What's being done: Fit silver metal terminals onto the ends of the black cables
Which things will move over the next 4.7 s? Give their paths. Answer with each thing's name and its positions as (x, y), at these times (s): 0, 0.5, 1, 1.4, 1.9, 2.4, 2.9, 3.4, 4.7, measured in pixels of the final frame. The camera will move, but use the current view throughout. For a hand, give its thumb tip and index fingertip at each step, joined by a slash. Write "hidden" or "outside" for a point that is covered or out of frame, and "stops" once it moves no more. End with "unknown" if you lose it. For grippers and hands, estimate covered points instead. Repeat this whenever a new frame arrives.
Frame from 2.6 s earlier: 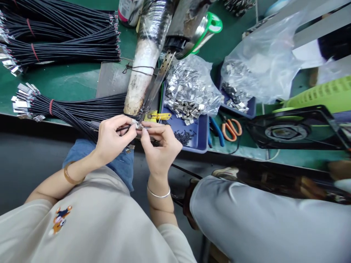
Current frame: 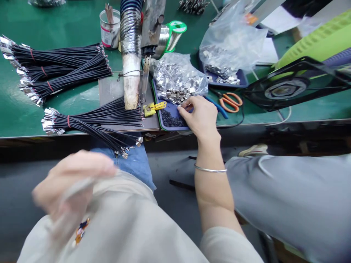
silver metal terminal: hidden (185, 106) (146, 124) (142, 126) (145, 124) (143, 125) (145, 124) (144, 118) (144, 118)
right hand: (179, 109)/(183, 110) (184, 108)/(188, 110) (150, 128)/(149, 128) (144, 129)/(143, 131) (151, 128)/(151, 127) (146, 128)/(143, 128) (150, 130)/(149, 130) (147, 124)/(145, 128) (146, 121)/(146, 124)

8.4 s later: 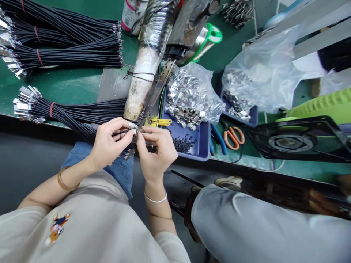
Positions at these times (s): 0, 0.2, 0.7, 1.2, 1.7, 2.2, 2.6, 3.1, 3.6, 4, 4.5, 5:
black cable: (120, 133) (121, 134) (120, 143) hidden hidden hidden hidden hidden hidden hidden hidden hidden
black cable: hidden hidden hidden (117, 138) (120, 138) (120, 139) (120, 139) (119, 140) (118, 139) (119, 139) (120, 134) (123, 131)
silver metal terminal: (139, 129) (139, 132) (140, 147) hidden hidden hidden hidden hidden hidden hidden hidden hidden
silver metal terminal: hidden hidden hidden (176, 120) (140, 135) (139, 136) (139, 137) (139, 140) (140, 139) (136, 138) (141, 137) (140, 130)
left hand: (134, 132)/(136, 132) (133, 134)/(135, 134) (130, 142)/(137, 144) (130, 141)/(127, 144) (130, 140)/(128, 142) (129, 141)/(128, 144) (129, 141)/(128, 144) (129, 143)/(128, 146) (132, 141)/(135, 142) (132, 141)/(135, 144) (134, 137)/(135, 140) (135, 131)/(135, 135)
right hand: (139, 133)/(139, 139) (139, 136)/(138, 140) (187, 138)/(179, 140) (176, 125)/(177, 128) (142, 137)/(136, 142) (142, 138)/(137, 144) (138, 138)/(137, 146) (143, 136)/(138, 145) (152, 145)/(150, 142) (137, 140)/(138, 143) (152, 144)/(153, 143) (143, 137)/(144, 141)

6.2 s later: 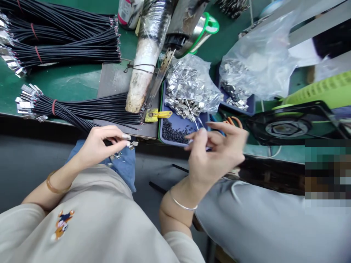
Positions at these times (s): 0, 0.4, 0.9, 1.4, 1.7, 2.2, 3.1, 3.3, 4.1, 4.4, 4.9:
black cable: hidden hidden hidden hidden (119, 136) (123, 131) (122, 132) (126, 138) (122, 128) (123, 127) (124, 125)
silver metal terminal: hidden hidden (192, 119) (173, 126) (176, 128) (141, 130) (137, 134) (155, 127) (143, 126) (141, 124) (142, 122)
left hand: (126, 141)/(127, 143) (127, 123)/(125, 127) (124, 130)/(123, 134) (127, 128)/(126, 131) (127, 139)/(127, 142) (136, 134)/(135, 136) (137, 140)/(135, 143) (132, 135)/(134, 140) (136, 130)/(137, 131) (137, 128)/(138, 132) (136, 125)/(138, 129)
right hand: (197, 129)/(200, 131) (179, 117)/(181, 119) (191, 122)/(193, 129) (175, 134)/(173, 137) (176, 133)/(177, 135) (145, 134)/(142, 135) (140, 135)/(138, 137) (166, 136)/(160, 135) (147, 134)/(146, 135) (143, 134)/(142, 137) (142, 132)/(141, 136)

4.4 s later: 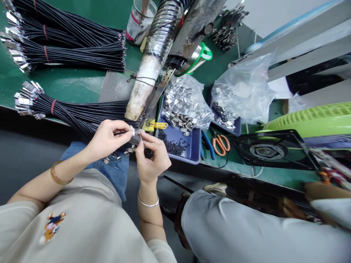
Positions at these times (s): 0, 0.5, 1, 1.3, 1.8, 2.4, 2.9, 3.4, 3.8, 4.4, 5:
right hand: (139, 141)/(138, 144) (139, 139)/(137, 143) (138, 140)/(135, 144) (140, 141)/(138, 143) (141, 138)/(141, 143) (142, 135)/(141, 139) (142, 139)/(141, 143) (140, 138)/(139, 142) (142, 137)/(141, 141) stops

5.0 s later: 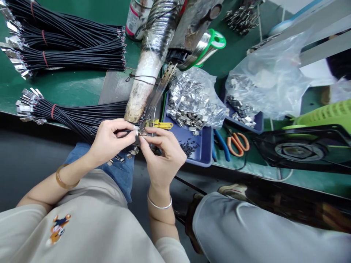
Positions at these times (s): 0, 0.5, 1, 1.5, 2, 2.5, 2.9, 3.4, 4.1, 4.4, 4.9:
black cable: (122, 131) (123, 134) (123, 134) (121, 141) (117, 142) (118, 144) (120, 146) hidden hidden hidden hidden
silver metal terminal: (141, 132) (141, 136) (140, 135) (138, 138) (137, 144) (138, 146) (135, 143) hidden hidden hidden hidden
left hand: (136, 133)/(139, 136) (136, 137)/(138, 140) (135, 136)/(139, 138) (134, 142)/(131, 149) (128, 144)/(127, 151) (130, 148)/(132, 150) (128, 148)/(131, 152) (131, 150)/(131, 155) (132, 141)/(130, 143) (131, 142)/(130, 144) (131, 144)/(129, 145)
right hand: (143, 137)/(142, 143) (143, 142)/(142, 148) (142, 139)/(141, 145) (141, 142)/(141, 146) (138, 149)/(138, 153) (151, 144)/(151, 147) (134, 147)/(133, 152) (183, 137)/(185, 144) (145, 142)/(146, 143) (142, 140)/(143, 142) (141, 142)/(143, 142)

